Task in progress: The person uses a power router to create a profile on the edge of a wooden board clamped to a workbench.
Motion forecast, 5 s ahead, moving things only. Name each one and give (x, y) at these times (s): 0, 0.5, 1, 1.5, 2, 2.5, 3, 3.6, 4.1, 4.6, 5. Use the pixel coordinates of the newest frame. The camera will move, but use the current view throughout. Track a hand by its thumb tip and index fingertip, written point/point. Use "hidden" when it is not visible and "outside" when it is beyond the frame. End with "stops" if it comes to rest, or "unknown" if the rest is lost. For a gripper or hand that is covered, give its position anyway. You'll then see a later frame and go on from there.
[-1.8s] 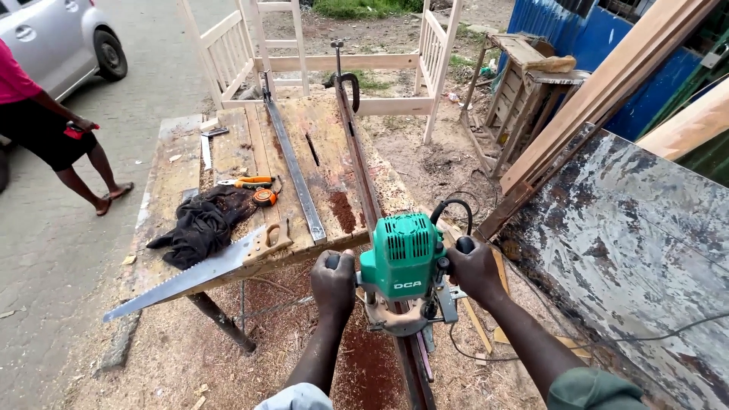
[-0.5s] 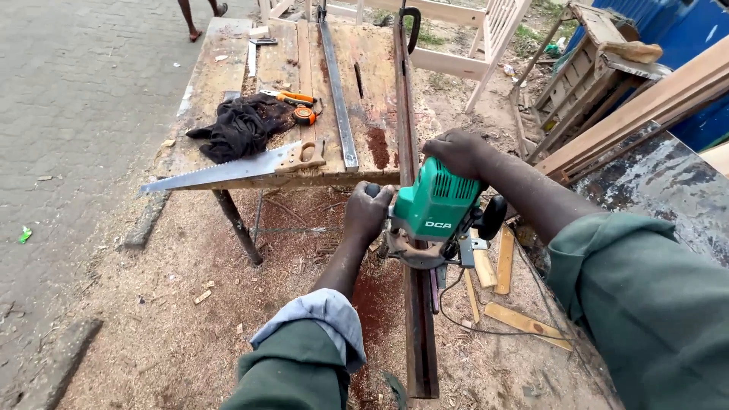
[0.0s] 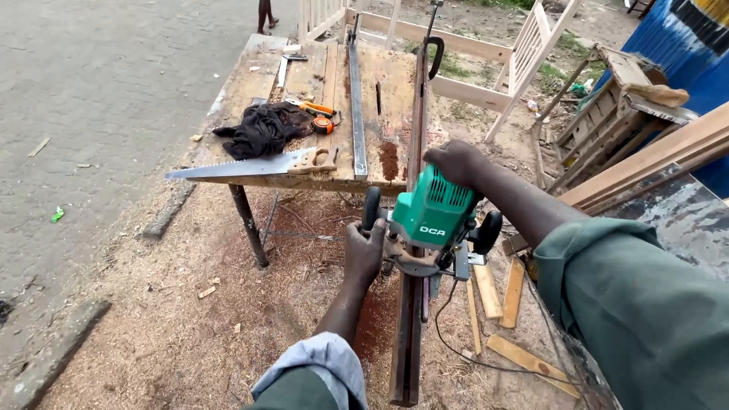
green DCA power router: (435, 219) (438, 219) (452, 222) (447, 217) (445, 218) (448, 220) (445, 222) (455, 216) (456, 214) stops
left hand: (386, 220)/(369, 226) (416, 157)/(407, 156) (443, 161)/(446, 167) (434, 161)/(438, 169) (441, 161)/(447, 161) (439, 166)/(449, 165) (439, 168)/(447, 165) (438, 166)/(446, 161) (438, 163)/(442, 163) (438, 163)/(443, 163) (438, 163)/(438, 158)
right hand: (424, 158)/(437, 174) (429, 153)/(429, 165) (441, 144)/(430, 144) (486, 280)/(467, 294) (513, 239)/(492, 250) (485, 235)/(465, 245) (496, 243)/(485, 245) (508, 263)/(491, 268) (561, 238)/(530, 243) (535, 221)/(531, 220) (440, 98)/(427, 124)

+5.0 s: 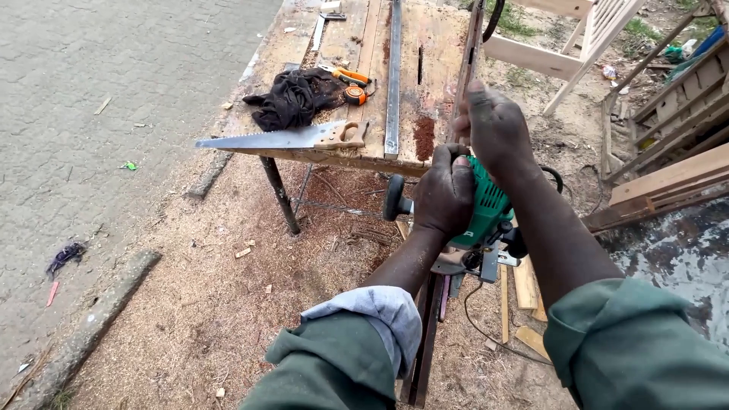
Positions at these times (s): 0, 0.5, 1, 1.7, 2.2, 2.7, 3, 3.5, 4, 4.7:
green DCA power router: (478, 214) (462, 216) (462, 217) (461, 216) (463, 218) (461, 217) (462, 212) (447, 196) (448, 187) (451, 190)
left hand: (464, 160)/(466, 152) (415, 245)/(403, 251) (425, 249)/(410, 248) (411, 244)/(407, 246) (425, 255)/(414, 252) (421, 259)/(408, 259) (423, 253)/(406, 256) (405, 196)/(401, 199) (420, 189)/(420, 194) (420, 182)/(423, 189)
right hand: (474, 82)/(457, 112) (450, 86)/(447, 124) (446, 89)/(447, 124) (448, 90)/(449, 123) (449, 93)/(451, 121) (444, 92)/(446, 117) (445, 92)/(448, 115) (459, 90)/(454, 106) (473, 143)/(479, 145) (483, 169)/(493, 166)

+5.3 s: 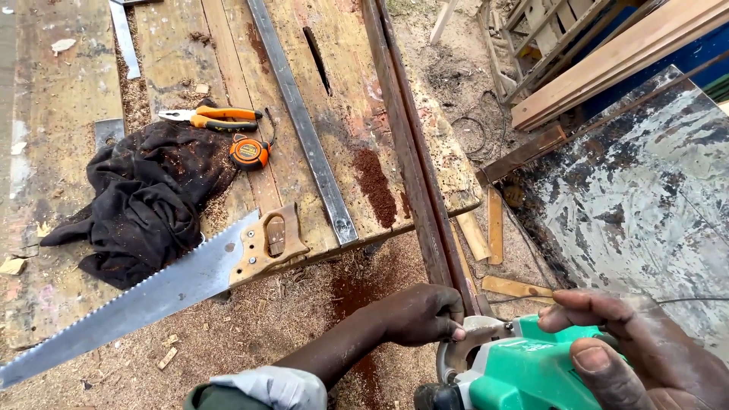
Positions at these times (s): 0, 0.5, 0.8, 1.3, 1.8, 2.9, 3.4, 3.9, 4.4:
green DCA power router: (526, 367) (530, 368) (530, 373) (529, 374) (526, 373) (529, 379) (525, 378) (553, 403) outside
left hand: (463, 336)/(455, 328) (461, 343)/(451, 336) (458, 344)/(444, 345) (509, 328)/(500, 321) (505, 316)/(512, 328) (513, 344)/(510, 335) (507, 335)/(518, 328) (514, 328)/(502, 326) (484, 394)/outside
right hand: (587, 349)/(568, 293) (537, 354)/(524, 295) (542, 360)/(527, 300) (569, 338)/(556, 285) (553, 338)/(541, 281) (556, 351)/(542, 291) (586, 357)/(569, 297) (589, 357)/(565, 300) outside

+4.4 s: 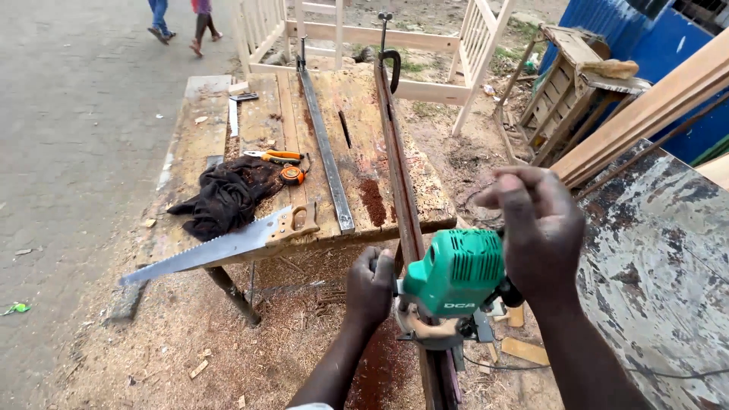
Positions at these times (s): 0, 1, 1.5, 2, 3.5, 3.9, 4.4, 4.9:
green DCA power router: (453, 287) (454, 292) (461, 319) (461, 347) (447, 289) (440, 263) (433, 231) (429, 211)
left hand: (386, 253)/(386, 273) (387, 258)/(392, 276) (388, 284)/(394, 308) (384, 310)/(389, 336) (382, 257)/(387, 280) (378, 233)/(382, 255) (374, 203)/(379, 223) (373, 185)/(377, 204)
right hand: (508, 180)/(497, 175) (503, 260)/(500, 268) (511, 288)/(505, 305) (518, 316)/(511, 334) (499, 264)/(491, 280) (490, 242)/(482, 257) (479, 209)/(473, 227) (470, 190)/(465, 207)

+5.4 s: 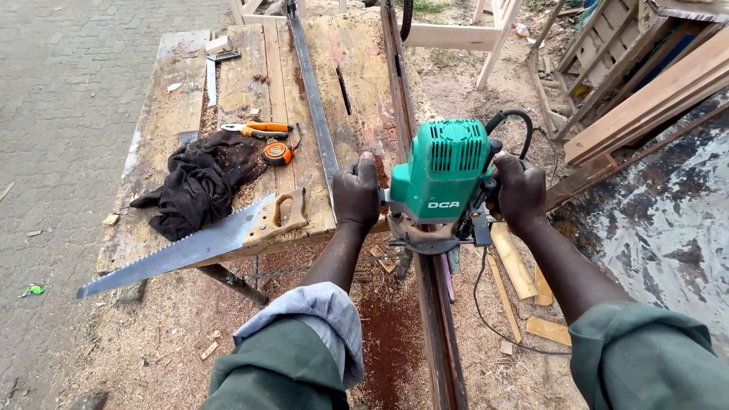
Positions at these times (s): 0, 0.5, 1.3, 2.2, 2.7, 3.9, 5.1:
green DCA power router: (442, 187) (445, 200) outside outside outside (470, 334) outside
left hand: (365, 155)/(372, 176) (365, 164)/(373, 190) (371, 402)/outside outside outside (372, 302)/(379, 326) outside
right hand: (498, 159)/(492, 181) (503, 167)/(495, 191) outside outside outside (545, 295)/(535, 319) outside

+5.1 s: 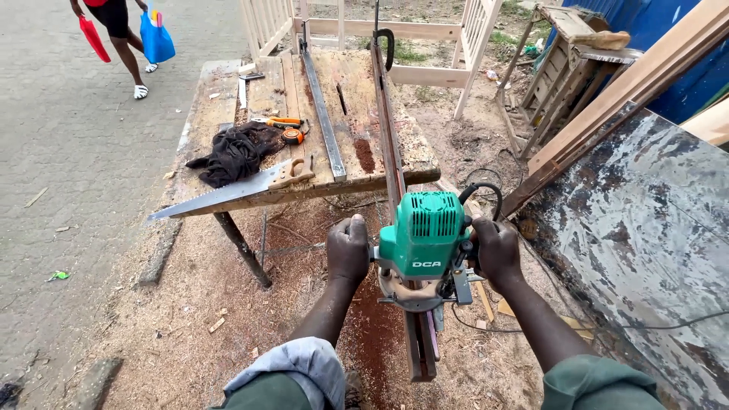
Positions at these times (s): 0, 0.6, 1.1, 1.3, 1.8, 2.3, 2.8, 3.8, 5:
green DCA power router: (424, 249) (447, 362) (449, 375) (446, 371) (440, 336) (434, 303) (426, 252) (416, 187) (417, 200)
left hand: (357, 217)/(363, 240) (359, 321)/(371, 344) (361, 334)/(370, 360) (361, 330)/(370, 358) (359, 299)/(369, 324) (360, 270)/(368, 293) (358, 226)/(367, 246) (359, 164)/(364, 183) (357, 175)/(363, 193)
right hand: (476, 220)/(469, 240) (518, 324)/(510, 349) (521, 332)/(509, 361) (516, 330)/(508, 357) (503, 301)/(496, 328) (492, 272)/(486, 293) (477, 228)/(470, 247) (455, 166)/(450, 185) (459, 177)/(454, 194)

